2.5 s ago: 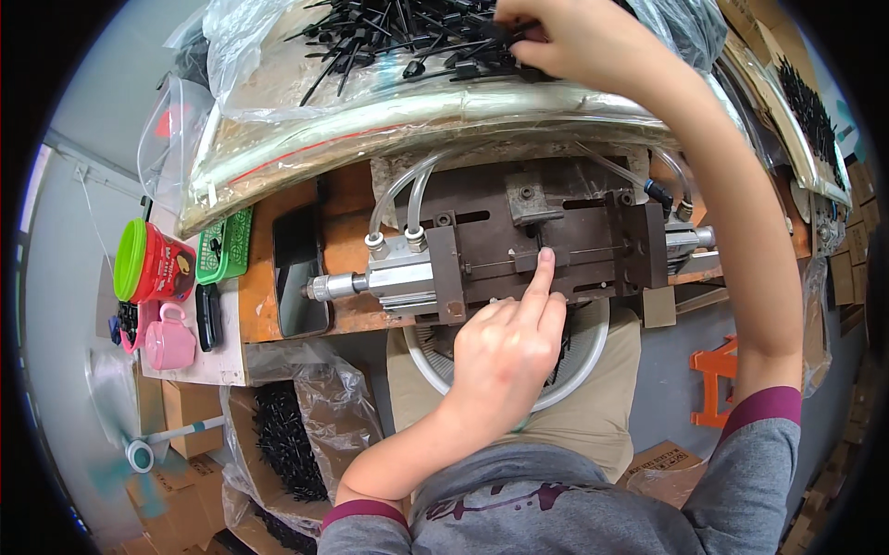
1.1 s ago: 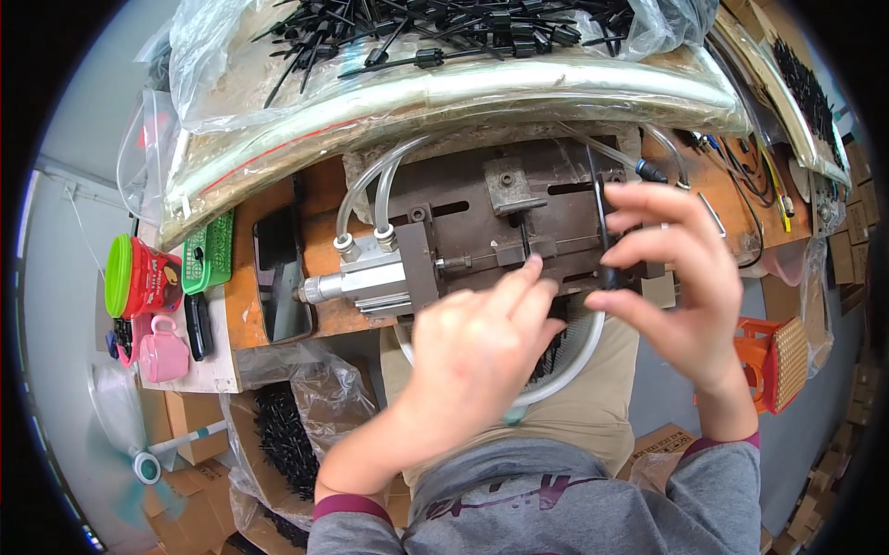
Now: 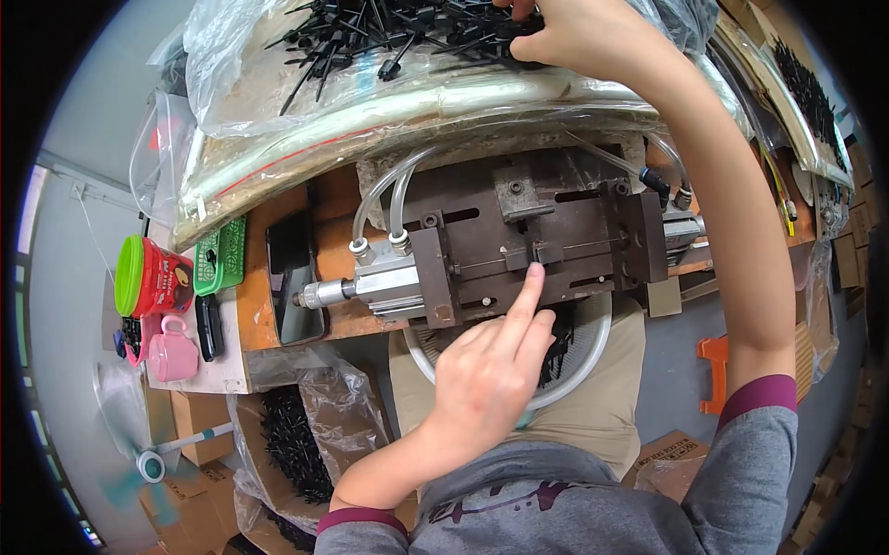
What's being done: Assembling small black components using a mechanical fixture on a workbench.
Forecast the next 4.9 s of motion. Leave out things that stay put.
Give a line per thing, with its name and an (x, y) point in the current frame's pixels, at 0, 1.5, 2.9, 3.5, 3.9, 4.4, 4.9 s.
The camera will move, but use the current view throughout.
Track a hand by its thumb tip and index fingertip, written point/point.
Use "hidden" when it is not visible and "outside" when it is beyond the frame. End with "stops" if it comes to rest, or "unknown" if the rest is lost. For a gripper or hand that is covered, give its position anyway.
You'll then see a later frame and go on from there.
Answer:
small bunch of black plastic stems: hidden (621, 212) (643, 225) hidden hidden hidden hidden
black plastic stem with knob: hidden hidden hidden (516, 268) (530, 245) (533, 262) hidden
left hand: (542, 342)/(541, 317) (540, 337)/(546, 317) (553, 328)/(547, 298) (534, 346)/(533, 318) (545, 324)/(542, 302) (560, 359)/(553, 317) (559, 394)/(583, 369)
right hand: (523, 44)/(519, 11) (630, 187)/(611, 180) (673, 258)/(658, 199) (580, 315)/(580, 300) (555, 259)/(563, 243) (560, 307)/(573, 303) (578, 318)/(578, 311)

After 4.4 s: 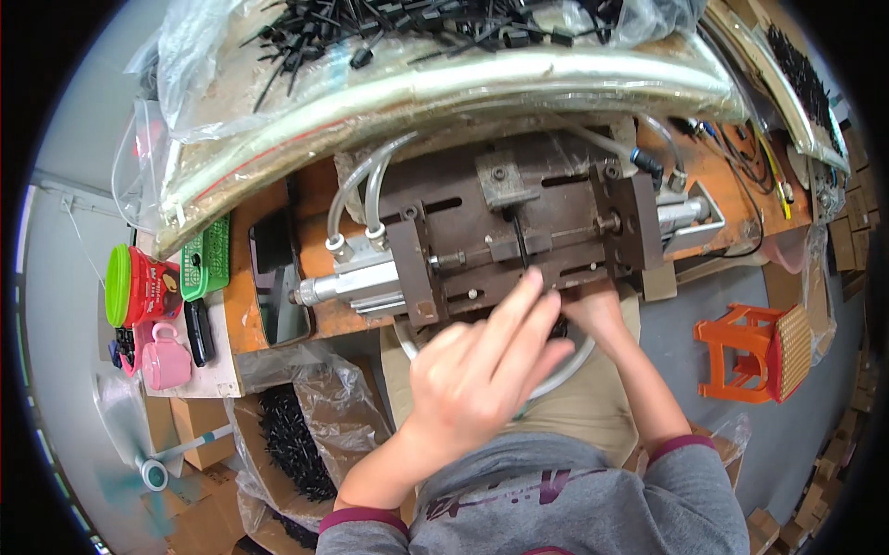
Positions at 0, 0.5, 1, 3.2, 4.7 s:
black plastic stem with knob: hidden (579, 300) (522, 232) hidden hidden
black plastic stem with knob: hidden hidden hidden (413, 54) (522, 235)
left hand: (554, 351)/(545, 309) (553, 391)/(579, 365) (532, 321)/(532, 300) (417, 94)/(397, 55) (456, 21)/(447, 9)
right hand: (554, 294)/(567, 289) (571, 310)/(571, 303) (544, 34)/(515, 12) (542, 215)/(547, 182) (547, 321)/(550, 306)

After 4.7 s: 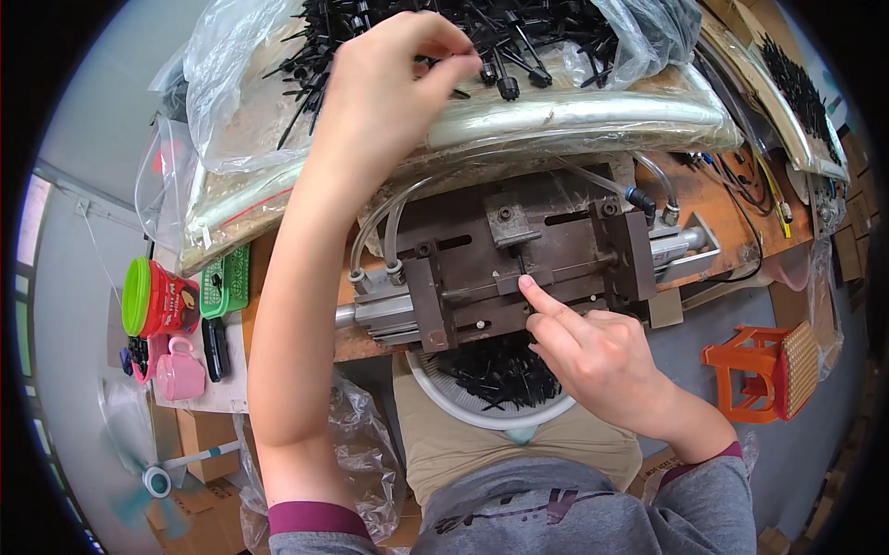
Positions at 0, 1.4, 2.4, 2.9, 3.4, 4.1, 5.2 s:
bunch of black plastic stems: hidden outside (618, 334) (601, 349) (587, 361) (599, 343) (611, 339)
black plastic stem with knob: hidden hidden hidden hidden (548, 319) (527, 295) (527, 295)
left hand: (461, 73)/(453, 61) (556, 366)/(544, 344) (530, 359)/(534, 334) (562, 380)/(566, 343) (556, 382)/(558, 342) (565, 379)/(564, 333) (571, 401)/(567, 360)
right hand: (547, 349)/(549, 336) outside (596, 325)/(590, 301) (594, 350)/(593, 317) (583, 339)/(575, 310) (594, 349)/(590, 320) (598, 315)/(595, 298)

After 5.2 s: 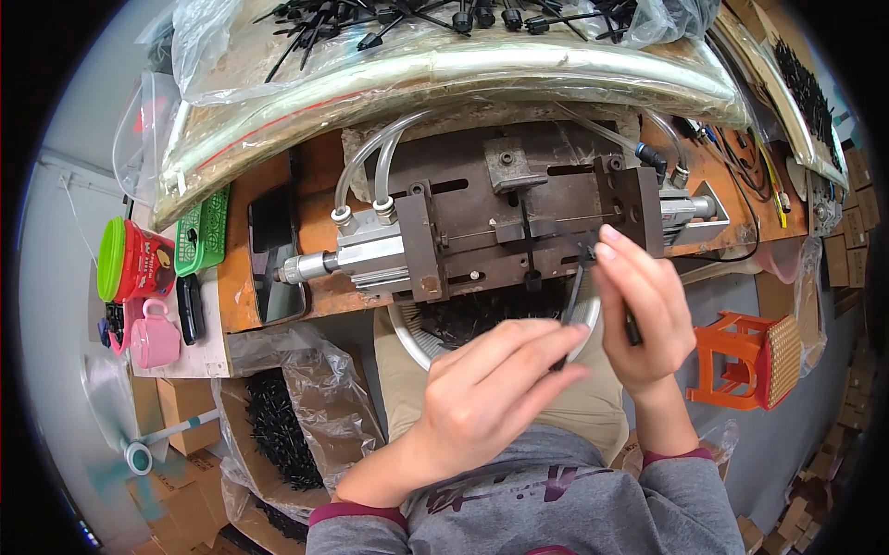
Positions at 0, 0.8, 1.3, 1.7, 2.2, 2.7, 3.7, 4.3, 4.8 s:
bunch of black plastic stems: (618, 298) (659, 304) (614, 310) hidden hidden hidden hidden hidden hidden
black plastic stem with knob: (571, 308) (526, 221) hidden hidden hidden hidden hidden hidden hidden
black plastic stem with knob: hidden hidden hidden hidden hidden hidden (507, 156) (523, 219) (528, 245)
black plastic stem with knob: hidden hidden hidden hidden hidden hidden (532, 116) (634, 123) (561, 248)
left hand: (572, 364)/(572, 317) (536, 308)/(535, 271) (543, 333)/(552, 296) (516, 296)/(522, 270) (488, 326)/(500, 295) (492, 44)/(476, 23) (503, 243)/(522, 191) (531, 305)/(533, 281) (483, 102)/(486, 79)
right hand: (603, 273)/(605, 252) (619, 286)/(648, 267) (588, 296)/(599, 255) (573, 330)/(639, 224) (546, 298)/(579, 276) (524, 305)/(531, 297) (519, 38)/(500, 96) (668, 137)/(618, 89) (567, 307)/(576, 287)

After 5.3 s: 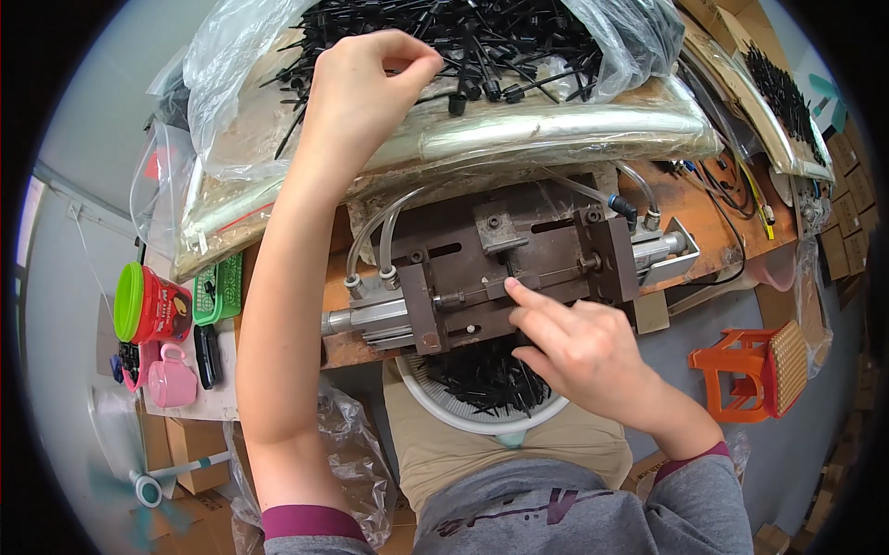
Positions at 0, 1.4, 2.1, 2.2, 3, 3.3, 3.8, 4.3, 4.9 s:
bunch of black plastic stems: hidden (502, 40) (560, 96) (563, 132) (596, 289) (586, 304) (608, 294) (598, 319) (606, 312)
black plastic stem with knob: hidden hidden hidden hidden (510, 274) (519, 304) hidden hidden hidden
black plastic stem with knob: hidden hidden hidden hidden hidden (564, 364) (509, 274) (511, 286) hidden
left hand: (434, 65)/(426, 59) (528, 347)/(525, 327) (521, 240)/(527, 170) (532, 272)/(547, 229) (532, 355)/(527, 322) (552, 418)/(549, 375) (523, 353)/(521, 332) (537, 364)/(536, 327) (528, 353)/(524, 333)
right hand: (526, 347)/(531, 326) (487, 41)/(505, 37) (536, 110)/(516, 131) (543, 150)/(519, 169) (604, 272)/(594, 233) (582, 298)/(572, 259) (596, 280)/(594, 235) (594, 318)/(594, 281) (588, 308)/(584, 275)

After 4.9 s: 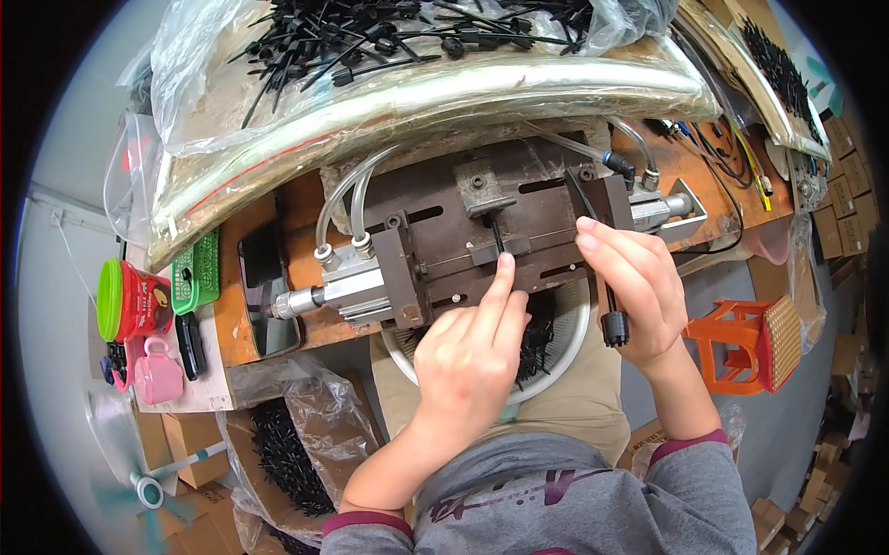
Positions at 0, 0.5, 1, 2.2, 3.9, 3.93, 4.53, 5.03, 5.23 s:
bunch of black plastic stems: (606, 277) (558, 238) (604, 218) hidden hidden hidden hidden hidden hidden
black plastic stem with knob: (500, 246) (503, 264) hidden hidden hidden hidden hidden hidden hidden
black plastic stem with knob: hidden (557, 331) (501, 237) hidden hidden hidden hidden hidden hidden
bunch of black plastic stems: hidden hidden hidden (479, 41) (609, 254) (607, 257) (608, 262) (598, 268) (645, 190)
black plastic stem with knob: hidden hidden hidden hidden (499, 237) (499, 237) (498, 248) (504, 269) (504, 269)
black plastic stem with knob: hidden hidden hidden hidden hidden hidden hidden (576, 328) (554, 313)
left hand: (520, 323)/(516, 302) (549, 364)/(552, 321) (513, 323)/(513, 296) (498, 324)/(497, 289) (520, 321)/(516, 294) (519, 321)/(516, 293) (521, 333)/(518, 306) (556, 369)/(560, 324) (540, 375)/(546, 344)
right hand: (585, 273)/(581, 237) (562, 295)/(558, 261) (579, 279)/(589, 239) (511, 31)/(480, 2) (597, 224)/(592, 228) (591, 235)/(591, 240) (602, 255)/(593, 252) (599, 254)/(587, 265) (633, 200)/(605, 188)

